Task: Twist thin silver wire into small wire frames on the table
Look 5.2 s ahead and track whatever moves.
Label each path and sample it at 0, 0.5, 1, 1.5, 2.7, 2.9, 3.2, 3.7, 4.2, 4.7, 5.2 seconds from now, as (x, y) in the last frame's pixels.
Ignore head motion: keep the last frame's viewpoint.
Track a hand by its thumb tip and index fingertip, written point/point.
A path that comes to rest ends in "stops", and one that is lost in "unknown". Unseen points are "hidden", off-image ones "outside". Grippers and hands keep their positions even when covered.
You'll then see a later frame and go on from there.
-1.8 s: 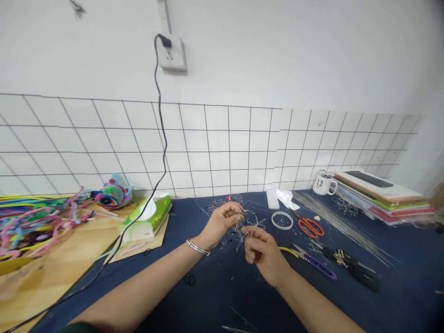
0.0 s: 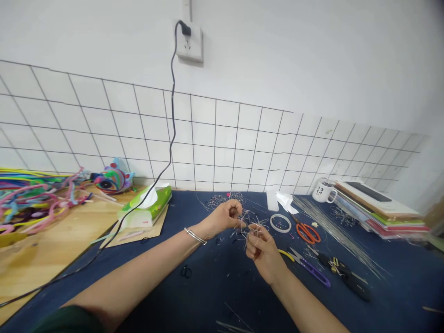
small silver wire cage frame: (250, 228) (246, 231) (246, 232) (244, 233) (249, 229) (249, 229) (246, 216) (245, 217) (245, 233) (250, 232) (244, 219)
left hand: (245, 225)/(239, 214) (242, 228)/(238, 217) (243, 229)/(238, 218) (246, 234)/(240, 222) (244, 221)/(240, 220) (244, 220)/(241, 221) (239, 208)/(235, 206) (237, 209)/(232, 205) (244, 220)/(239, 216) (245, 218)/(239, 214) (233, 204)/(227, 201)
right hand: (252, 238)/(252, 227) (248, 236)/(248, 231) (247, 236)/(246, 228) (246, 244)/(246, 239) (251, 236)/(251, 235) (253, 234)/(253, 231) (258, 231)/(257, 228) (256, 237)/(254, 236) (250, 239)/(243, 232) (251, 238)/(250, 241) (250, 251)/(245, 247)

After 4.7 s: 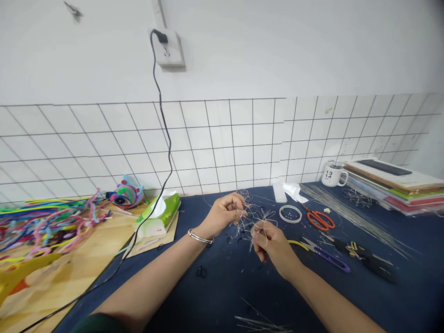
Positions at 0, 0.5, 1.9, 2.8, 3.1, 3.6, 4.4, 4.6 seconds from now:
small silver wire cage frame: (254, 226) (245, 214) (244, 221) (246, 223) (252, 220) stops
left hand: (246, 213)/(241, 210) (232, 200)/(226, 198) (234, 210)/(229, 205) (239, 209)/(237, 204) (243, 210)/(243, 199) (243, 208)/(246, 213) (238, 209)/(244, 216) (240, 210)/(245, 216)
right hand: (255, 231)/(255, 235) (255, 244)/(249, 241) (252, 247)/(258, 251) (252, 248)/(255, 251) (262, 236)/(263, 243) (265, 231)/(262, 236) (262, 234)/(261, 239) (262, 234)/(254, 230)

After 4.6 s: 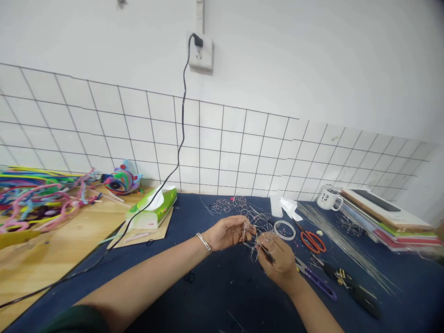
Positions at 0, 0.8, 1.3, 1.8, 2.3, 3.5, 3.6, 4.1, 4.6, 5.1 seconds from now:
small silver wire cage frame: (257, 232) (257, 236) (253, 235) (254, 230) (259, 226) (258, 226) (257, 225) (251, 226) (251, 227) (259, 232)
left hand: (244, 220)/(248, 227) (248, 233)/(255, 229) (249, 236)/(251, 231) (238, 230)/(239, 223) (240, 228)/(242, 217) (249, 233)/(245, 223) (247, 231)/(245, 221) (239, 223)/(236, 215) (238, 220)/(235, 214) (247, 228)/(242, 219)
right hand: (262, 248)/(256, 244) (260, 252)/(254, 235) (260, 255)/(252, 243) (264, 250)/(257, 245) (270, 242)/(266, 240) (274, 239)/(268, 236) (273, 239)/(267, 235) (264, 245)/(255, 240) (261, 249)/(274, 216) (265, 247)/(274, 218)

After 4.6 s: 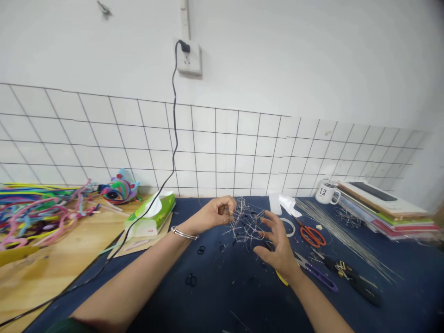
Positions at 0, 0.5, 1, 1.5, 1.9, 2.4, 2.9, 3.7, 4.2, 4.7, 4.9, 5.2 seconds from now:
small silver wire cage frame: (248, 226) (255, 230) (254, 225) (256, 230) (254, 225) (246, 228) (250, 249) (252, 239) (254, 246) (254, 233) stops
left hand: (234, 220)/(231, 214) (244, 227)/(238, 219) (242, 224)/(237, 218) (247, 230)/(242, 223) (238, 219)/(237, 212) (236, 221)/(235, 216) (247, 239)/(248, 231) (244, 225)/(244, 222) (248, 238)/(246, 233) (244, 225)/(243, 220) (244, 228)/(243, 222) (245, 229)/(244, 223)
right hand: (258, 246)/(270, 213) (262, 244)/(269, 216) (267, 235)/(267, 221) (261, 239)/(262, 226) (271, 228)/(274, 229) (262, 239)/(263, 223) (255, 251)/(256, 243) (265, 245)/(266, 238) (254, 253)/(257, 252) (272, 242)/(270, 242) (273, 242)/(272, 244) (275, 240)/(274, 247)

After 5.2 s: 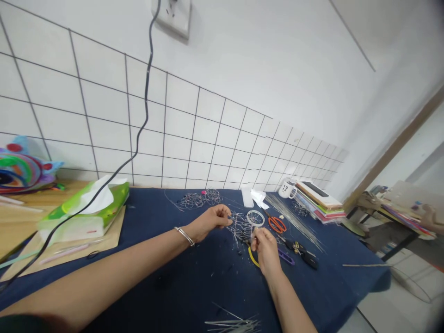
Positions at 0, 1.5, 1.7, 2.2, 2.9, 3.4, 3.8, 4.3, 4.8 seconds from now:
small silver wire cage frame: (241, 228) (240, 240) (241, 238) (241, 230) (235, 231) stops
left hand: (232, 222)/(230, 217) (229, 237)/(234, 234) (230, 233)/(234, 233) (233, 230)/(234, 211) (232, 229)/(231, 223) (228, 226)/(228, 220) (228, 225)/(227, 219) (229, 221)/(231, 215) (229, 222)/(229, 221)
right hand: (258, 230)/(257, 236) (255, 229)/(254, 233) (256, 229)/(255, 233) (257, 229)/(255, 232) (245, 233)/(245, 234) (255, 228)/(255, 230) (253, 228)/(252, 230) (250, 231)/(252, 229) (248, 233)/(246, 232)

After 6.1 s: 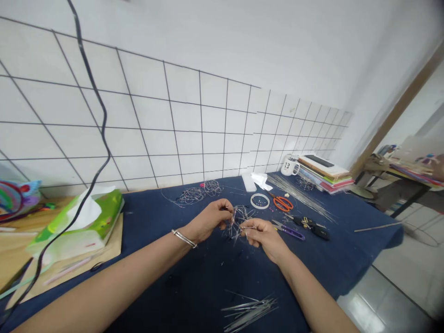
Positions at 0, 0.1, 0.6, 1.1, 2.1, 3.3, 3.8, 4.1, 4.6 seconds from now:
small silver wire cage frame: (239, 222) (240, 224) (241, 222) (242, 224) (231, 208) (231, 203) (234, 201) (236, 194) (246, 154)
left hand: (234, 217)/(234, 213) (234, 219)/(234, 214) (234, 218)/(233, 213) (237, 221)/(236, 217) (221, 204)/(220, 200) (216, 197)/(217, 195) (213, 199)/(221, 198) (210, 197)/(219, 198) (218, 158)/(230, 160)
right hand: (247, 231)/(243, 227) (244, 235)/(241, 227) (247, 230)/(249, 232) (244, 232)/(249, 229) (253, 219)/(261, 201) (245, 209)/(249, 209) (253, 213)/(255, 213) (261, 205)/(255, 205) (269, 164)/(262, 165)

